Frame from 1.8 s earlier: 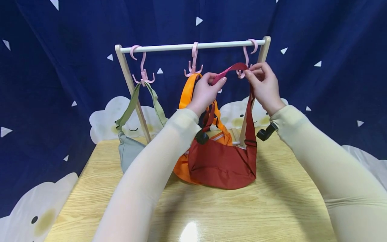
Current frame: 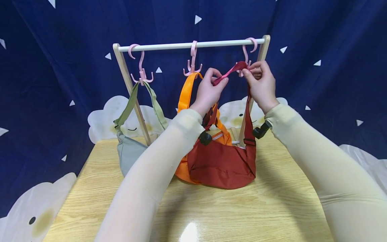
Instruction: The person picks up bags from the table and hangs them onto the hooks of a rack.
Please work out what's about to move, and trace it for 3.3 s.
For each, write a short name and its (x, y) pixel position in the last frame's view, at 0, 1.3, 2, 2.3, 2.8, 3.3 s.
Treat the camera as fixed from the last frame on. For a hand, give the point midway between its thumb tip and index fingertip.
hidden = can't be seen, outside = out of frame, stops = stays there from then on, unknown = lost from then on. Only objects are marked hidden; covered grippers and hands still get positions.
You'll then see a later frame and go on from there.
left hand: (226, 77) (225, 83) (225, 88) (223, 89) (221, 94) (220, 103)
right hand: (247, 68) (246, 74) (247, 78) (247, 82) (245, 88) (245, 95)

